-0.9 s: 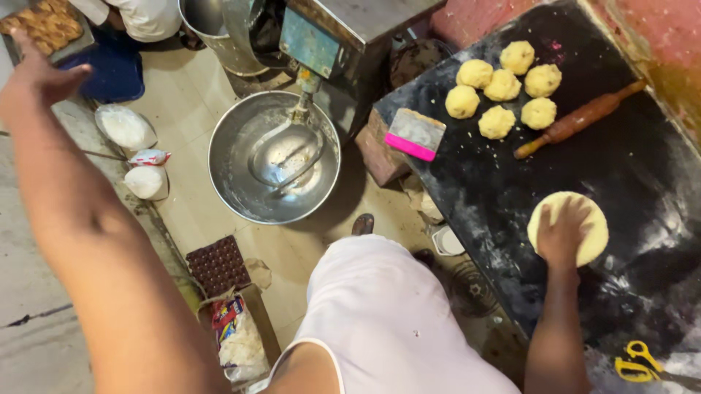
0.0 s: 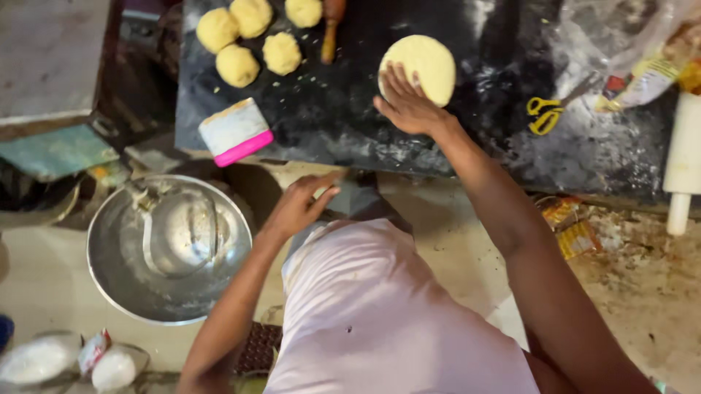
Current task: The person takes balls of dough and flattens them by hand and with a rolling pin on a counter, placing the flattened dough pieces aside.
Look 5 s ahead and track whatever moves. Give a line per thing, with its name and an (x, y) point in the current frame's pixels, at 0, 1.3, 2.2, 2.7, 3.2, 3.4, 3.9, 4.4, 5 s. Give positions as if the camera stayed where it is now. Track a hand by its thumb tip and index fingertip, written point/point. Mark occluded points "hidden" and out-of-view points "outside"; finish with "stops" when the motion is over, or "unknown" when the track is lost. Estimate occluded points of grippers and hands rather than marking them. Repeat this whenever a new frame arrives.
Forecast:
flattened round dough disc: (417, 72) (421, 83) (430, 73) (429, 70) (434, 70) (434, 68) (435, 70) (429, 75) (423, 78)
left hand: (332, 194)/(334, 178) (390, 104)/(383, 101) (407, 99)/(391, 91) (405, 101)/(391, 100) (399, 108)/(392, 106) (395, 111)/(391, 108) (374, 113)/(384, 109) (368, 103)/(380, 109) (414, 79)/(398, 83)
right hand: (380, 104)/(387, 71) (420, 79)/(401, 61) (458, 75)/(453, 78) (428, 93)/(431, 102) (419, 85)/(424, 97) (417, 85)/(419, 97) (422, 63)/(412, 56) (436, 33)/(416, 21) (437, 66)/(443, 64)

